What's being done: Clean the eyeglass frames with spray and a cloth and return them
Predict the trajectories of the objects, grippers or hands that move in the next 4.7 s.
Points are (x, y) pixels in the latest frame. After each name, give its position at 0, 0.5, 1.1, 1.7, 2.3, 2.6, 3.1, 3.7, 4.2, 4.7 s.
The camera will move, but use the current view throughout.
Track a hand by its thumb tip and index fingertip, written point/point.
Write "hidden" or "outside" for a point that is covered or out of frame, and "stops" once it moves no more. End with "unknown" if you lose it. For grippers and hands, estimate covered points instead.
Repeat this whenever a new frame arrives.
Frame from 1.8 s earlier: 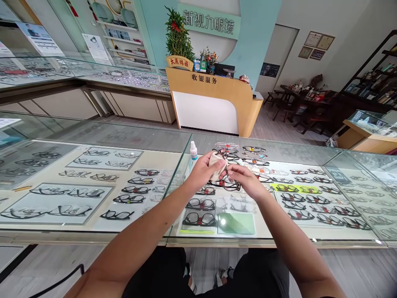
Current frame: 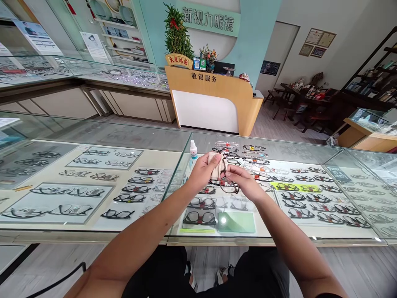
brown round eyeglasses: (225, 172) (225, 172) (238, 156) (232, 158) (232, 158) (232, 158) (231, 158) (232, 159) stops
beige cleaning cloth: (216, 165) (217, 166) (220, 169) (225, 174) (226, 176) (224, 175) (223, 170) stops
left hand: (222, 155)/(219, 164) (224, 155)/(220, 163) (224, 156)/(223, 166) (233, 165)/(227, 174) (239, 176)/(234, 170) (233, 164)/(231, 168) (235, 170)/(230, 166) (231, 164)/(232, 168) (235, 169)/(231, 169) unknown
right hand: (225, 172)/(226, 179) (224, 172)/(225, 178) (241, 157)/(240, 159) (232, 163)/(231, 167) (233, 162)/(231, 166) (231, 165)/(228, 167) (231, 167)/(227, 164) (235, 162)/(229, 164) stops

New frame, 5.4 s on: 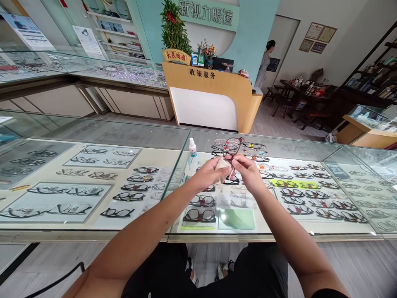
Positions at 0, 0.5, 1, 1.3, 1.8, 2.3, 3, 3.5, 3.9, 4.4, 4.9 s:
brown round eyeglasses: (233, 156) (242, 152) (249, 150) (249, 151) (247, 151) (245, 152) (239, 173) (231, 161) (225, 152) (242, 91) (242, 98)
beige cleaning cloth: (223, 168) (223, 173) (233, 202) (232, 204) (237, 210) (235, 209) stops
left hand: (234, 168)/(232, 165) (230, 160)/(232, 168) (245, 219)/(234, 207) (248, 198)/(239, 197) (232, 204)/(249, 198) (231, 197)/(243, 199) (237, 182)/(231, 150) (228, 168)/(215, 146) (219, 155)/(205, 143) (238, 109)/(209, 77) (230, 112)/(213, 80)
right hand: (232, 161)/(230, 163) (245, 154)/(243, 155) (252, 150)/(248, 154) (252, 150)/(248, 154) (251, 150)/(247, 154) (249, 152)/(249, 158) (247, 169)/(243, 177) (252, 163)/(237, 164) (233, 165)/(242, 148) (258, 114)/(274, 82) (257, 117)/(270, 85)

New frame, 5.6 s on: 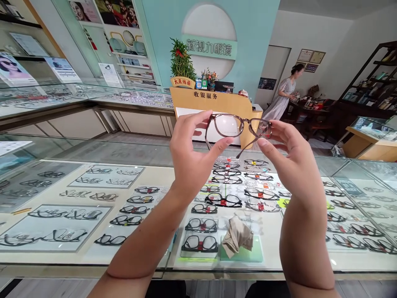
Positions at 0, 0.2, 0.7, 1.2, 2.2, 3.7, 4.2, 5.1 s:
brown round eyeglasses: (243, 127) (241, 127) (243, 127) (243, 124) (242, 127) (237, 125) (227, 160) (228, 175)
left hand: (233, 138)/(213, 114) (234, 138)/(214, 114) (233, 139)/(215, 113) (226, 135)/(213, 112) (233, 138)/(216, 117) (227, 136)/(207, 114) (219, 168)/(200, 152) (220, 181)/(208, 165)
right hand: (259, 141)/(264, 122) (257, 142)/(261, 123) (258, 141)/(263, 123) (256, 138)/(272, 113) (257, 140)/(262, 119) (252, 142)/(273, 110) (263, 154)/(254, 149) (250, 172)/(237, 169)

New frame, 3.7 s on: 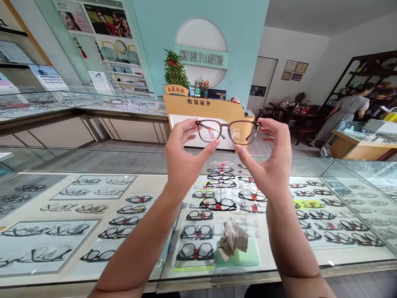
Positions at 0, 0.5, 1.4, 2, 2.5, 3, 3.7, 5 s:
brown round eyeglasses: (226, 131) (220, 182) (218, 184) (220, 189) (223, 191) (222, 194) (220, 183) (227, 190)
left hand: (218, 142)/(199, 122) (212, 172)/(194, 157) (214, 185)/(202, 169) (217, 188)/(209, 172) (218, 191)/(214, 176) (220, 194)/(216, 176) (221, 192)/(223, 190) (218, 186)/(218, 187)
right hand: (240, 146)/(256, 118) (252, 157)/(245, 152) (242, 174)/(230, 172) (232, 183)/(229, 179) (228, 186)/(226, 187) (228, 187)/(225, 190) (228, 181)/(225, 183) (241, 171)/(247, 180)

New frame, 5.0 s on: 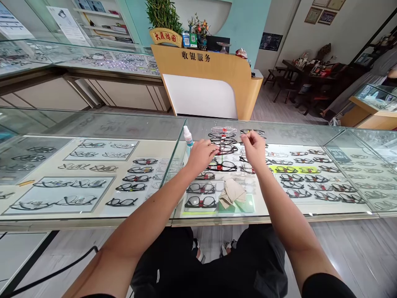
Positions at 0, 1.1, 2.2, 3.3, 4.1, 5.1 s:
brown round eyeglasses: (226, 150) (222, 156) (212, 155) stops
dark thin-framed eyeglasses: (223, 142) (223, 142) (214, 142) (223, 137) (216, 139) (219, 142)
left hand: (217, 150)/(218, 151) (219, 155)/(219, 158) (211, 144)/(209, 144) (221, 150)/(218, 146) (215, 143)/(211, 145) (217, 146)/(214, 148)
right hand: (242, 135)/(247, 144) (235, 140)/(239, 147) (219, 150)/(219, 147) (226, 142)/(230, 148) (230, 140)/(231, 145) (228, 143)/(230, 139)

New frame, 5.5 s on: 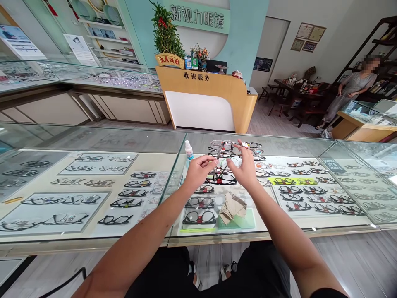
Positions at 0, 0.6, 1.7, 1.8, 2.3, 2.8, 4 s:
dark thin-framed eyeglasses: (223, 154) (208, 145) (235, 152) (235, 150) (236, 150) (236, 150) (220, 161)
small white spray bottle: (189, 151) (189, 151) (189, 151) (187, 152) (189, 150) (198, 155) (199, 162)
left hand: (219, 161)/(217, 163) (201, 146)/(199, 148) (202, 153)/(202, 147) (194, 150)/(189, 143) (196, 150)/(193, 147) (205, 151)/(204, 154) (200, 145)/(202, 170)
right hand: (228, 159)/(232, 147) (231, 158)/(232, 158) (223, 163)/(220, 158) (224, 161)/(221, 157) (226, 159)/(222, 157) (228, 158)/(223, 154) (221, 166)/(211, 171)

